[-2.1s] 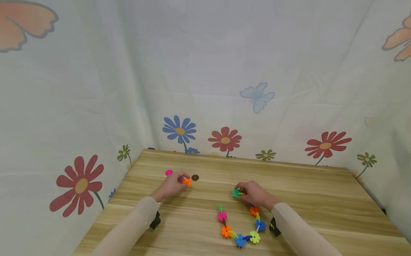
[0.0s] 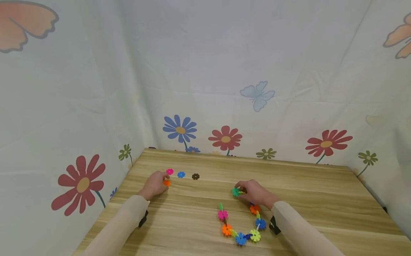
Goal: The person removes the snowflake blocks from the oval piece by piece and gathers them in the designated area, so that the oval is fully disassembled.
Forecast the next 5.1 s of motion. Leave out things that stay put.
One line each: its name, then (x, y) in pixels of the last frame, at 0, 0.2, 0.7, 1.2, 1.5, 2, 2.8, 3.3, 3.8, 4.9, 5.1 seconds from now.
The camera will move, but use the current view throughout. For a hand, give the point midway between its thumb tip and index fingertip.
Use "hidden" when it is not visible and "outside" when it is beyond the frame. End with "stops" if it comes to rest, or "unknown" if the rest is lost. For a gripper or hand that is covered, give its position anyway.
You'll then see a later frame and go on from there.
teal green snowflake block: (236, 191) (236, 191) (236, 192) (236, 192) (234, 192) (232, 192) (230, 191) (228, 192) (229, 192) (227, 196) (227, 196)
left hand: (165, 182) (176, 182) (203, 186) (218, 192) (222, 191) stops

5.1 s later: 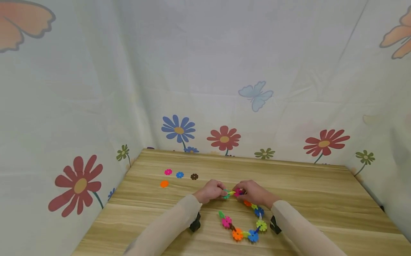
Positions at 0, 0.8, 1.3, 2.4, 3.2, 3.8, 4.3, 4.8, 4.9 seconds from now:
teal green snowflake block: (225, 196) (206, 190) (187, 188) (180, 188) stops
left hand: (223, 191) (202, 185) (184, 183) (177, 184) (203, 188) (219, 193) (226, 193) stops

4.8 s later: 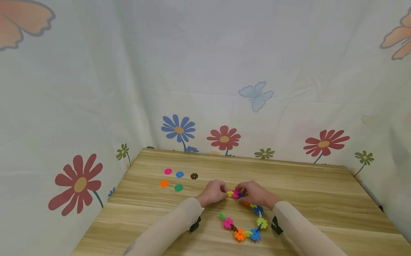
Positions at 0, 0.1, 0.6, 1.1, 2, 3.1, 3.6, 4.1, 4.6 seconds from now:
yellow snowflake block: (230, 193) (230, 194) (230, 193) (230, 192) (212, 188) (195, 186) stops
left hand: (223, 193) (223, 193) (225, 193) (226, 192) (211, 187) (194, 186) (193, 184) (206, 185) (219, 190)

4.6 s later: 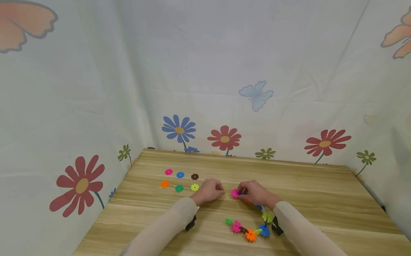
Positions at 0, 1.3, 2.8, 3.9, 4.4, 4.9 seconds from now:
pink snowflake block: (235, 193) (232, 193) (229, 194) (222, 192) (212, 184) (208, 181)
left hand: (220, 191) (226, 191) (225, 191) (220, 189) (210, 182) (205, 181)

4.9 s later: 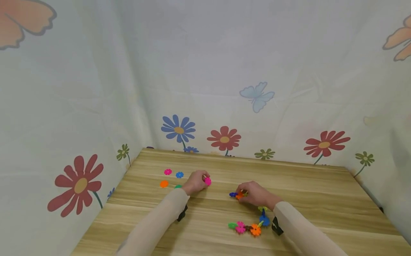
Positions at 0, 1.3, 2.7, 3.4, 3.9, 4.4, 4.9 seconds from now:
dark blue snowflake block: (232, 194) (232, 194) (231, 194) (231, 195) (232, 193) (230, 193) (223, 188)
left hand: (205, 181) (203, 177) (226, 195) (226, 196) (229, 195) (226, 193) (220, 189)

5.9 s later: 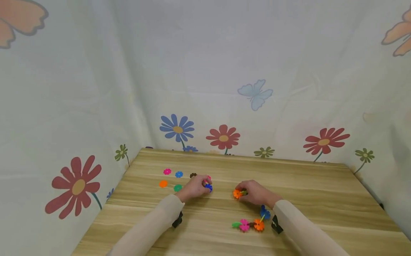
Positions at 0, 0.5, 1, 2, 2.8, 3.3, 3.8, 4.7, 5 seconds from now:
left hand: (207, 187) (205, 190) (204, 190) (213, 188) (226, 192) stops

